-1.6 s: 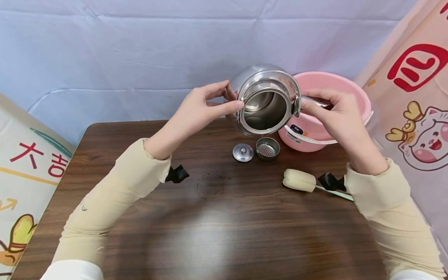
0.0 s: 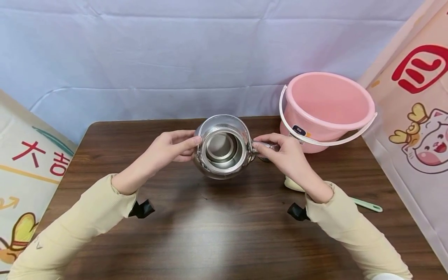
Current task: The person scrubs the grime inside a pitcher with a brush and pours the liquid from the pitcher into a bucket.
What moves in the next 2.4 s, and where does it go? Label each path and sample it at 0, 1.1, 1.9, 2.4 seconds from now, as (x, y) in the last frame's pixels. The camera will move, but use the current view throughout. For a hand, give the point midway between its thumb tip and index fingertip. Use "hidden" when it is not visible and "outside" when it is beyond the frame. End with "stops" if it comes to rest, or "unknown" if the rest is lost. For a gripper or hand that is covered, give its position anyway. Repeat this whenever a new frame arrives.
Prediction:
stainless steel pitcher: (223, 148) (215, 169) (214, 178) hidden
left hand: (203, 137) (200, 158) (200, 166) unknown
right hand: (259, 144) (246, 164) (243, 173) unknown

